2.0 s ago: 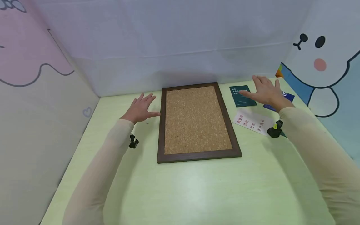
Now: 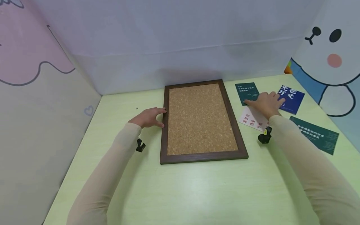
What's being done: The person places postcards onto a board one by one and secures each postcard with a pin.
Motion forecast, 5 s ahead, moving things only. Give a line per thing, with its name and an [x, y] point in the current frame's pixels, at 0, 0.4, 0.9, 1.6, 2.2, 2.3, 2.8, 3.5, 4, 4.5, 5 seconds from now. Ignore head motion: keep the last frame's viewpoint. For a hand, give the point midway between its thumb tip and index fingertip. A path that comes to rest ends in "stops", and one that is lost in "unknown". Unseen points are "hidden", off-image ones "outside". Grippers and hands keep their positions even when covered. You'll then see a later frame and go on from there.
right hand: [254, 101] [254, 101] [255, 101] [256, 101] [256, 102] [256, 102] [256, 102] [262, 100] [264, 101] [261, 100] [260, 99]

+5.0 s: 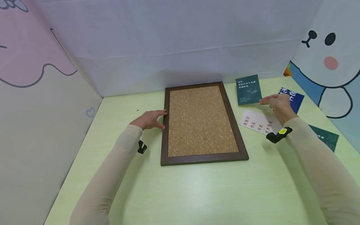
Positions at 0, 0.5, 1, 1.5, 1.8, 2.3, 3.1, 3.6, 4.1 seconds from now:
small dark green postcard: [249, 90] [236, 89] [213, 92] [198, 97] [190, 100] [184, 103] [182, 105] stops
right hand: [260, 100] [246, 98] [224, 97] [207, 102] [199, 105] [192, 109] [190, 112] [190, 110] [190, 109]

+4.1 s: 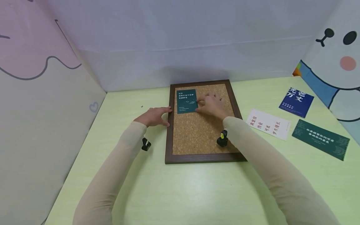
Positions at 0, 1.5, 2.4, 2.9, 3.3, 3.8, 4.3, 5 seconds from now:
small silver thumbtack: hidden [155, 119] [157, 119] [157, 120] [158, 120] [158, 121] [158, 120] [162, 108]

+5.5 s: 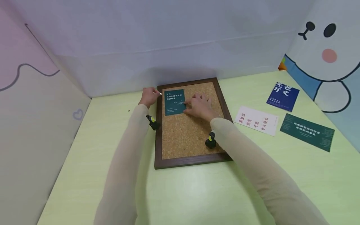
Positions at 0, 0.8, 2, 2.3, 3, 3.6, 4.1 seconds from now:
right hand: [183, 107] [182, 106] [183, 107] [183, 106] [183, 107] [195, 96] [245, 83]

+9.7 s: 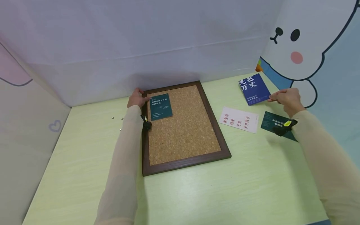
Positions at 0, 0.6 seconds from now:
blue postcard with white characters: [254, 89] [247, 85]
right hand: [269, 96] [259, 91]

